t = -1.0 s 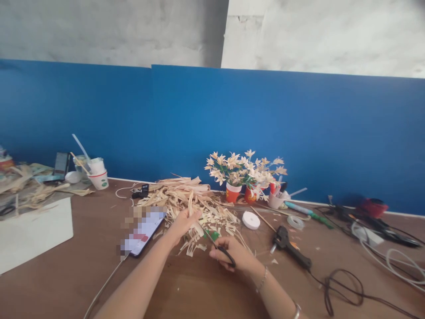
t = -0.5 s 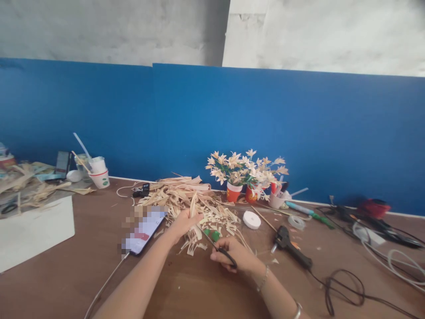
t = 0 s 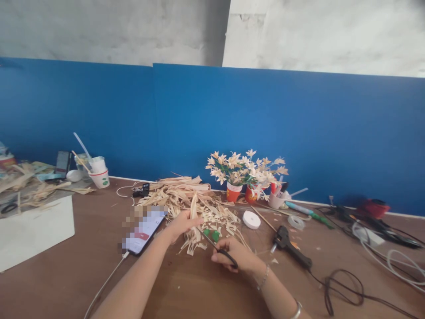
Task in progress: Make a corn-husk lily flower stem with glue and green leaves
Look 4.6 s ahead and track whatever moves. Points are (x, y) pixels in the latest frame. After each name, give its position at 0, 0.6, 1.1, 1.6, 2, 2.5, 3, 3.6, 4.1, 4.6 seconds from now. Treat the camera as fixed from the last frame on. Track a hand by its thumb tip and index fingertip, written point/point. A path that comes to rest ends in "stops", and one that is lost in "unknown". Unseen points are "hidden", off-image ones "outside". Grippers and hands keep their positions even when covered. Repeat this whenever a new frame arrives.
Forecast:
black-handled scissors: (217, 248) (220, 249) (218, 249) (219, 247) (219, 244) (218, 241) (219, 242) (224, 244) stops
pale corn husk strip: (194, 210) (192, 208) (193, 208) (191, 207) (190, 206) (186, 204) stops
left hand: (203, 221)/(198, 222) (199, 219)/(198, 218) (200, 219)/(198, 220) (201, 216)/(198, 218) (201, 213)/(196, 217) (200, 211)/(194, 217) (202, 211)/(195, 219) (199, 211)/(193, 219) (200, 214)/(193, 221) (200, 214)/(194, 220)
right hand: (211, 261)/(217, 261) (213, 258)/(217, 260) (213, 260)/(218, 262) (213, 257)/(219, 259) (212, 255)/(219, 257) (211, 248)/(217, 253) (209, 245)/(215, 249) (217, 250)/(220, 253) (218, 249)/(221, 251) (221, 250)/(223, 253)

